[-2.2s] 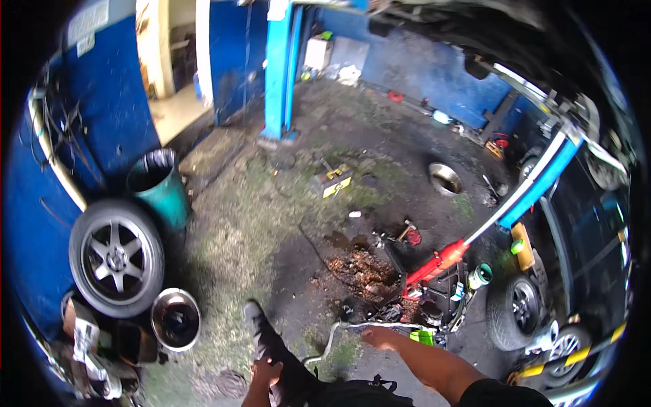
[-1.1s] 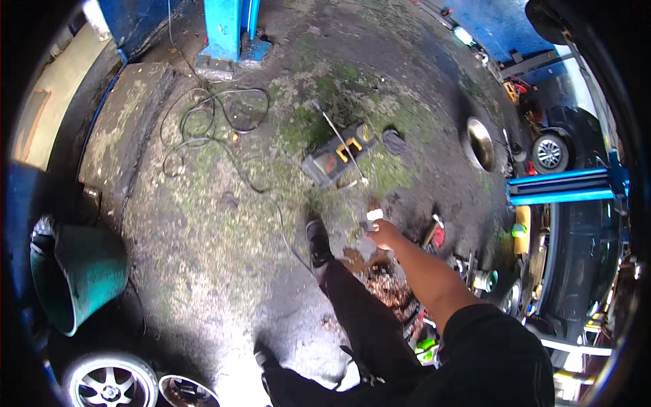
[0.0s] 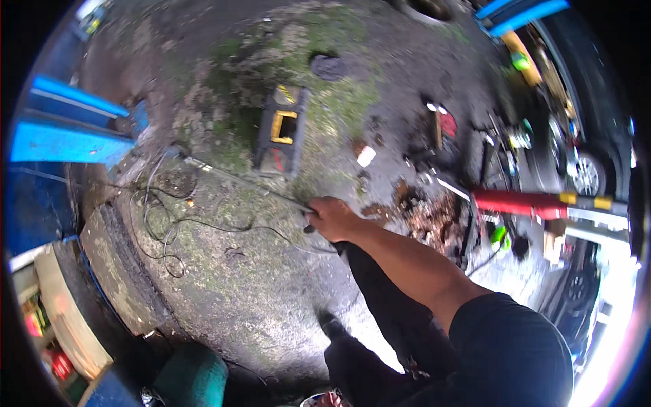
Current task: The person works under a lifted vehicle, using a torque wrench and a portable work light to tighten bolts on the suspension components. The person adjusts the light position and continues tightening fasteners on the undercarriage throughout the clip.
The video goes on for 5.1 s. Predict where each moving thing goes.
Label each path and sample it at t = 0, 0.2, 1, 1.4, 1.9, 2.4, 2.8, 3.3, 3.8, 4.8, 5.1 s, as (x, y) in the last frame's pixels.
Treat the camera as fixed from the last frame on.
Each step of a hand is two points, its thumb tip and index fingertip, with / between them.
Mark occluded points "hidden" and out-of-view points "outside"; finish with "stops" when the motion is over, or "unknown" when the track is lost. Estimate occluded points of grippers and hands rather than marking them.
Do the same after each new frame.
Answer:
ratchet wrench with long extension and socket: (249, 184) (268, 311) (403, 400) (466, 397) (493, 397) (542, 367) (579, 335) (598, 309) (582, 363) (547, 388) (533, 394)
left hand: (317, 378)/(326, 380) (269, 385)/(277, 388) (394, 395)/(401, 394) (530, 376)/(523, 380) (564, 386)/(563, 384) unknown
right hand: (308, 216)/(313, 211) (333, 327)/(336, 319) outside outside outside (527, 382)/(530, 376) (550, 359)/(551, 358) (597, 341)/(600, 337) unknown

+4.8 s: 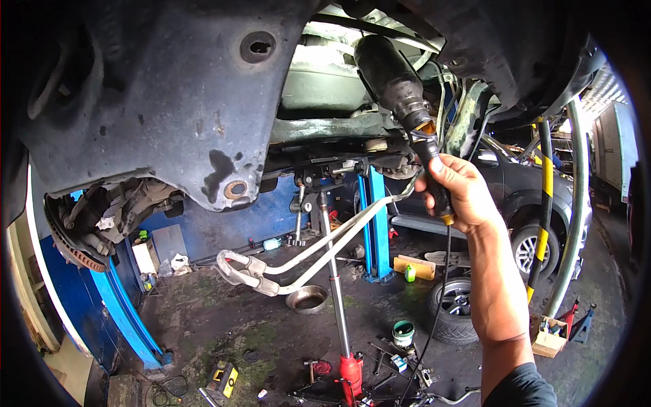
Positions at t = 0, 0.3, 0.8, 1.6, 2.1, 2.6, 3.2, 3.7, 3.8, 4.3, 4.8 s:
ratchet wrench with long extension and socket: (211, 400) (207, 405) outside outside (193, 396) (175, 403) (181, 405) (232, 371) (237, 367) (268, 319) hidden
black corded work light with hook: (413, 114) (440, 121) (466, 273) (283, 340) hidden hidden (257, 324) (304, 302) (305, 304) (276, 274) (232, 258)
left hand: outside outside outside outside (200, 406)/(201, 403) (169, 397)/(176, 395) outside (226, 373)/(233, 376) (234, 369)/(239, 371) (264, 339)/(269, 341) (273, 334)/(278, 339)
right hand: (431, 160)/(424, 166) (469, 161)/(433, 162) (456, 340)/(446, 307) (297, 378)/(305, 368) (331, 343)/(344, 334) unknown

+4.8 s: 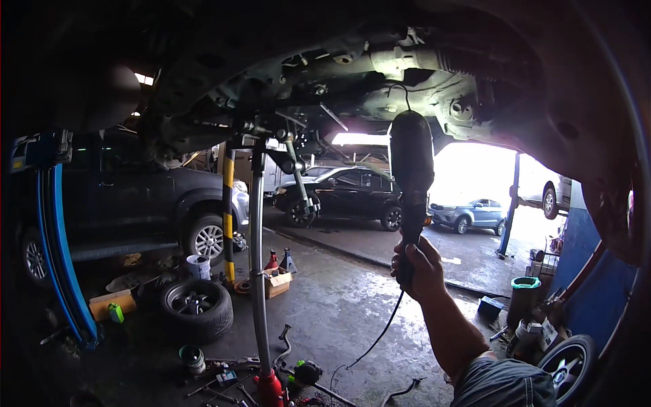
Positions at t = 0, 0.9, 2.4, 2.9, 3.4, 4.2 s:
black corded work light with hook: (413, 198) (380, 184) (379, 174) (366, 185) (365, 191) (363, 159)
right hand: (410, 243)/(401, 232) (377, 229)/(369, 217) (352, 232)/(329, 210) (341, 242)/(330, 221) (340, 254)/(320, 227) (335, 209)/(312, 190)

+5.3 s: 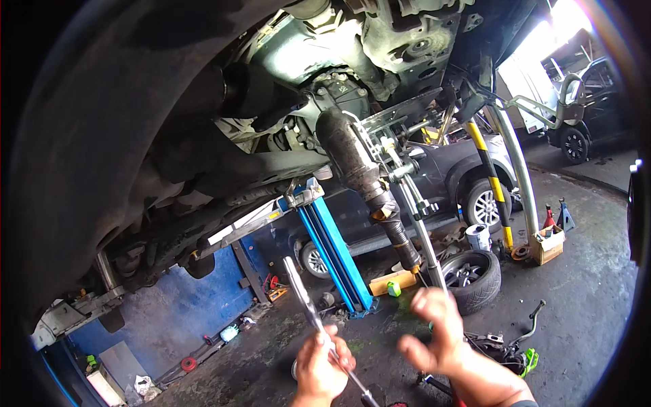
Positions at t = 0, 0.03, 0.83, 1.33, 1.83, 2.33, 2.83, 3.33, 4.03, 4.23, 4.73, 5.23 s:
ratchet wrench with long extension and socket: (327, 341) (326, 334) (375, 135) (362, 138) (370, 124) (367, 101) (361, 116) (367, 108) (364, 104) (363, 103) (361, 104) (371, 105)
left hand: (320, 343)/(335, 332) (316, 332)/(333, 323) (365, 140)/(369, 130) (386, 280)/(359, 233) (376, 289)/(369, 260) (370, 264)/(356, 239) (369, 271)/(353, 246) (369, 272)/(354, 245) (366, 269)/(349, 243) (365, 269)/(347, 242) (363, 284)/(346, 254) (361, 273)/(364, 243)
right hand: (404, 328)/(422, 290) (398, 358)/(408, 320) (436, 311)/(442, 265) (416, 230)/(414, 194) (423, 222)/(423, 187) (411, 189)/(407, 161) (413, 193)/(404, 169) (420, 197)/(412, 169) (417, 192)/(407, 166) (415, 192)/(406, 165) (421, 186)/(401, 163) (426, 178)/(414, 159)

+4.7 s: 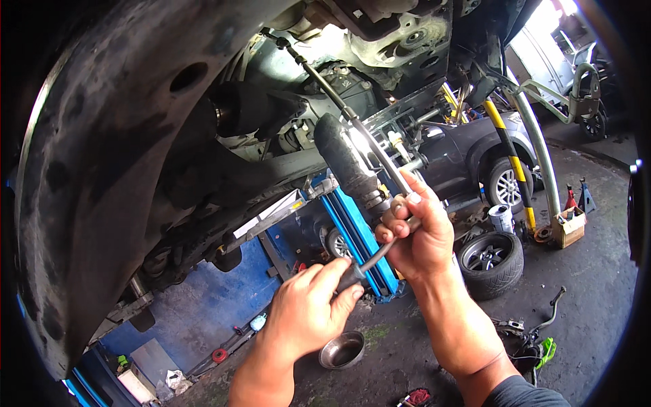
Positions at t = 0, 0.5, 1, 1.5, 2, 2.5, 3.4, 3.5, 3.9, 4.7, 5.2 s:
ratchet wrench with long extension and socket: (349, 114) (359, 114) (351, 120) (353, 114) (332, 123) (331, 130) (331, 128) (326, 127) (323, 125) (322, 130) (319, 131)
left hand: (361, 291)/(345, 263) (359, 281)/(362, 253) (375, 288)/(368, 256) (359, 278)/(358, 246) (369, 140)/(362, 160) (327, 111)/(343, 123) (312, 108)/(335, 111) (312, 105)/(336, 110) (303, 96)/(325, 108) (308, 95)/(333, 107) (307, 85)/(327, 104)
right hand: (415, 195)/(397, 170) (422, 185)/(411, 163) (418, 185)/(403, 163) (407, 200)/(399, 166) (366, 226)/(370, 171) (353, 228)/(368, 172) (358, 244)/(378, 205) (364, 240)/(377, 203) (360, 249)/(374, 202) (355, 250)/(365, 199) (347, 254)/(362, 203)

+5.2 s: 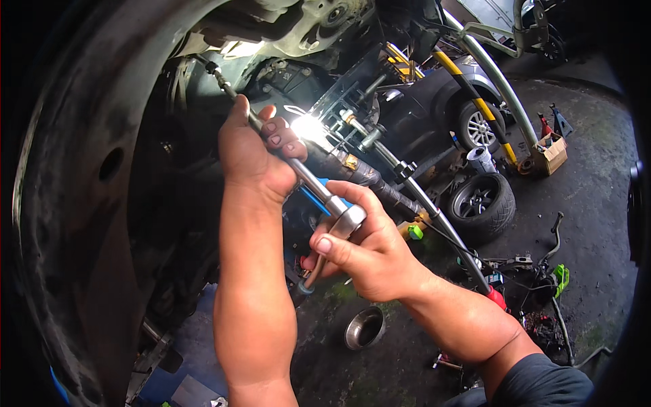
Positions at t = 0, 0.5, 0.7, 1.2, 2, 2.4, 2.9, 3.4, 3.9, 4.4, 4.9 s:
ratchet wrench with long extension and socket: (267, 136) (268, 129) (268, 134) (279, 134) (281, 130) (284, 129) (288, 128) (281, 129) (280, 136) (282, 136) (280, 141)
left hand: (245, 95)/(268, 107) (246, 90)/(272, 103) (248, 95)/(270, 104) (281, 110)/(284, 117) (281, 110)/(282, 119) (276, 113)/(282, 118) (276, 113)/(281, 115) (273, 113)/(281, 117) (275, 115)/(283, 121) (277, 114)/(287, 119) (272, 119)/(283, 123)
right hand: (325, 243)/(326, 191) (334, 236)/(326, 186) (326, 241)/(332, 187) (337, 231)/(334, 182) (347, 233)/(326, 189) (333, 235)/(338, 175) (351, 214)/(350, 174) (338, 236)/(340, 183) (337, 239)/(335, 185) (333, 246)/(327, 191) (336, 242)/(332, 194)

